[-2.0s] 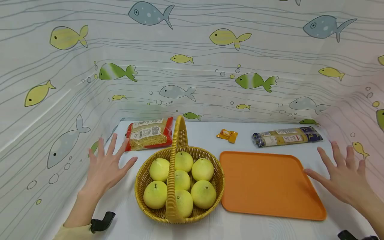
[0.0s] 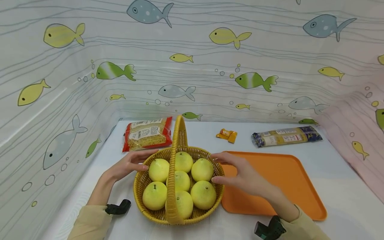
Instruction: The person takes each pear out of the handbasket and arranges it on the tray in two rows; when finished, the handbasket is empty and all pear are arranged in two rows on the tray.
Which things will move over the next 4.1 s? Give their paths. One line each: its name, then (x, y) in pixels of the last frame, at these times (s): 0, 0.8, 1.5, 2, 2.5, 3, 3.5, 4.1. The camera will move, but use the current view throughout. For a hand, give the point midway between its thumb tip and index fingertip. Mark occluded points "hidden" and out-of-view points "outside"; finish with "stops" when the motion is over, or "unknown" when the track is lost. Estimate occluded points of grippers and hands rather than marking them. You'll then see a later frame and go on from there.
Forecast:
right hand: (208, 169) (200, 185) (195, 194) (196, 194) (195, 195) (195, 194) (196, 192) (197, 191)

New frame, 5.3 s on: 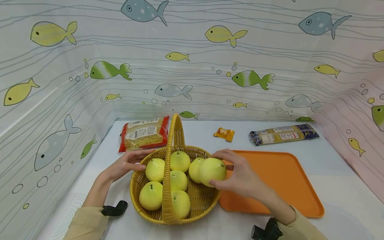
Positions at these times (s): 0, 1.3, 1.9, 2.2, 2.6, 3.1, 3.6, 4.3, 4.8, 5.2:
round yellow pear: (212, 172) (232, 152) (233, 155) (232, 156) (231, 155) stops
right hand: (206, 172) (227, 150) (228, 152) (227, 153) (225, 152) (225, 151) (226, 151) (227, 151) (228, 149) (231, 140)

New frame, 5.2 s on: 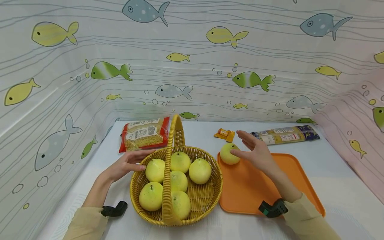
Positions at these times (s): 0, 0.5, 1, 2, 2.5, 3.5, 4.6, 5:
right hand: (232, 141) (221, 144) (210, 145) (195, 161) (194, 165) (193, 176) stops

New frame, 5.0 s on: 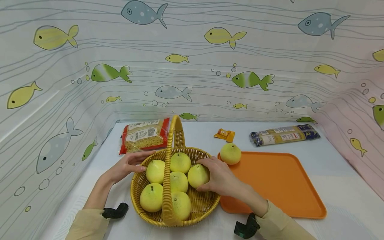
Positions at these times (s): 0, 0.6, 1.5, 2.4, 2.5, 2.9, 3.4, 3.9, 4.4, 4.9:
round yellow pear: (199, 176) (199, 176) (199, 175) (211, 167) (213, 165) (223, 157) (232, 151) (240, 144) (252, 146) (255, 147)
right hand: (193, 177) (192, 177) (194, 175) (206, 168) (208, 166) (218, 158) (227, 151) (236, 143) (247, 145) (250, 146)

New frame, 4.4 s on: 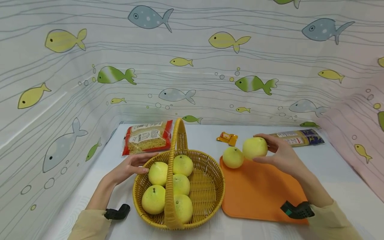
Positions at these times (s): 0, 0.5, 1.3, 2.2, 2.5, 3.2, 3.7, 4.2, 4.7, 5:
round yellow pear: (255, 149) (258, 151) (257, 156) stops
right hand: (250, 148) (253, 150) (252, 155) (251, 156) (251, 156) (253, 155) (253, 155) (253, 151) (255, 142) (253, 142)

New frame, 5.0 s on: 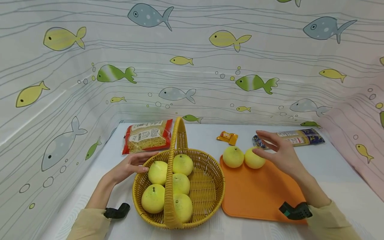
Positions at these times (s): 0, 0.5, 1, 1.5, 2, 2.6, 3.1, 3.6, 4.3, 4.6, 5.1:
right hand: (253, 141) (238, 144) (212, 147) (195, 149) (188, 155) (181, 162) (181, 162) (181, 163) (180, 162) stops

